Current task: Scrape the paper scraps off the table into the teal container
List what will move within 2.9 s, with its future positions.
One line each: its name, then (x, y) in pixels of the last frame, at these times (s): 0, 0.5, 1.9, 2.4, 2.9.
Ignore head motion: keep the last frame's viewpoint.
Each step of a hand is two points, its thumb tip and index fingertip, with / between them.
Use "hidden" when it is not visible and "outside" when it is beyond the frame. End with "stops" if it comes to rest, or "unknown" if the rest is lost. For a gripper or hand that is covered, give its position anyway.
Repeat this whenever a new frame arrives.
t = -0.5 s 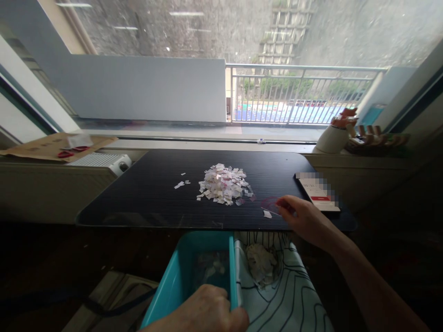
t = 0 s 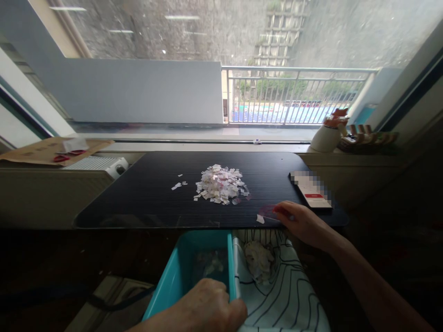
pink transparent protractor: (272, 213) (261, 213) (243, 203) (244, 208) (256, 197)
right hand: (279, 215)/(277, 218) (266, 214)/(263, 217) (252, 205)/(250, 207) (253, 205)/(250, 207) (262, 203)/(258, 202)

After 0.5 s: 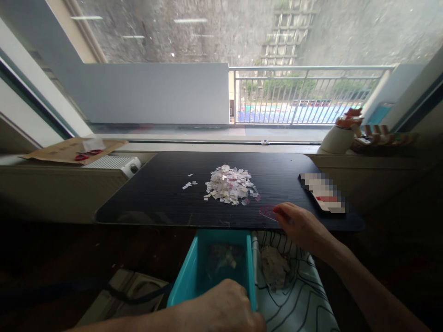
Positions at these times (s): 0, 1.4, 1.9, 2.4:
pink transparent protractor: (271, 214) (252, 203) (253, 208) (265, 198)
right hand: (276, 215)/(273, 218) (262, 206)/(259, 208) (263, 206)/(259, 207) (272, 204)/(268, 203)

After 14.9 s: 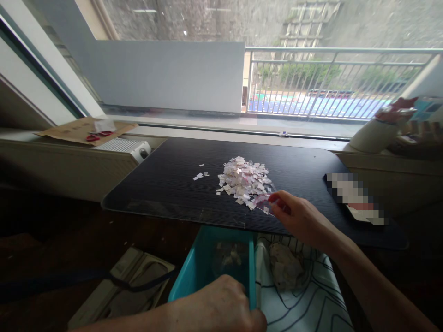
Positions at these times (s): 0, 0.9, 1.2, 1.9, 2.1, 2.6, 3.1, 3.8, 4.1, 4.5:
pink transparent protractor: (264, 203) (296, 222) (280, 209) (302, 228) (303, 226) (266, 205) (267, 202) (279, 214) (294, 224) (266, 212)
white paper scrap: (266, 210) (284, 229) (283, 228) hidden hidden hidden hidden hidden hidden hidden
white paper scrap: (251, 206) (251, 206) (251, 206) (293, 232) (294, 233) hidden hidden hidden hidden hidden
white paper scrap: hidden hidden hidden hidden hidden (260, 201) (259, 201) (262, 220) (282, 229) hidden
right hand: (275, 206)/(270, 205) (300, 220)/(298, 222) (290, 210)/(287, 211) (311, 229)/(311, 233) (316, 228)/(314, 231) (275, 207)/(272, 207) (277, 204)/(274, 204) (289, 216)/(286, 218) (301, 226)/(303, 230) (275, 214)/(273, 215)

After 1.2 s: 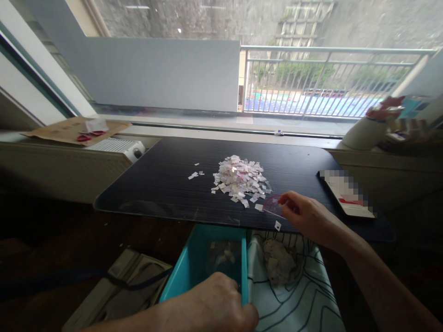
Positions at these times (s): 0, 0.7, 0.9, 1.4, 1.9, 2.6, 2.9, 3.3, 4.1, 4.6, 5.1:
teal plastic container: (210, 261) (211, 262) (211, 262) (214, 261) (214, 261) (213, 261) (213, 261) (215, 262) (215, 261) (216, 261) (227, 261)
pale bin with black line pattern: (288, 279) (289, 281) (290, 283) (288, 275) (288, 273) (289, 278) (288, 277) (290, 277) (292, 280) (294, 282) (302, 281)
pink transparent protractor: (275, 207) (296, 225) (297, 222) (261, 202) (262, 200) (274, 211) (288, 221) (261, 210) (289, 216) (299, 227) (284, 200)
white paper scrap: (259, 207) (287, 228) (288, 229) hidden hidden hidden hidden hidden hidden hidden hidden
white paper scrap: hidden hidden hidden (254, 199) (254, 199) (257, 218) (276, 226) hidden hidden hidden hidden
white paper scrap: hidden hidden hidden (243, 209) (243, 209) (243, 209) (243, 209) (243, 209) (278, 226) hidden hidden
left hand: outside outside outside outside (237, 331)/(239, 328) outside/(239, 331) outside/(239, 331) outside/(241, 329) outside/(243, 331) (239, 331)/(245, 327) outside
right hand: (284, 207)/(281, 208) (304, 225)/(304, 229) (309, 224)/(307, 227) (269, 205)/(266, 204) (271, 202)/(269, 202) (283, 213)/(280, 215) (295, 222)/(296, 227) (269, 211)/(267, 213) (301, 220)/(298, 222) (308, 226)/(305, 230) (294, 205)/(287, 204)

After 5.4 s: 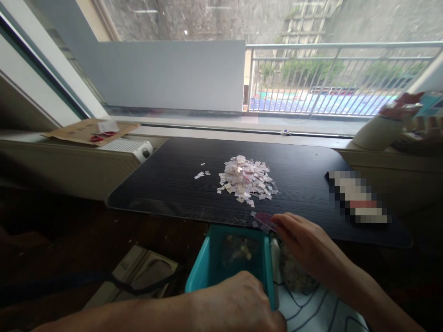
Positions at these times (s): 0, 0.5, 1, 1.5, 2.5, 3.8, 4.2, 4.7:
teal plastic container: (233, 260) (234, 259) (233, 259) (226, 257) (219, 258) stops
pale bin with black line pattern: (309, 288) (308, 287) (305, 289) (297, 284) (294, 273) stops
pink transparent protractor: (266, 221) (274, 218) (263, 227) (258, 221) (265, 202) (278, 209) (280, 198) (270, 200)
left hand: outside outside/(261, 331) outside/(260, 329) outside/(251, 325) (239, 326)/(243, 323) (240, 325)/(244, 322) (241, 325)/(244, 322) (246, 323)/(246, 320)
right hand: (280, 224)/(272, 224) (284, 225)/(276, 225) (278, 229)/(273, 233) (269, 227)/(262, 229) (273, 204)/(270, 206) (290, 210)/(286, 213) (290, 200)/(287, 202) (279, 202)/(278, 205)

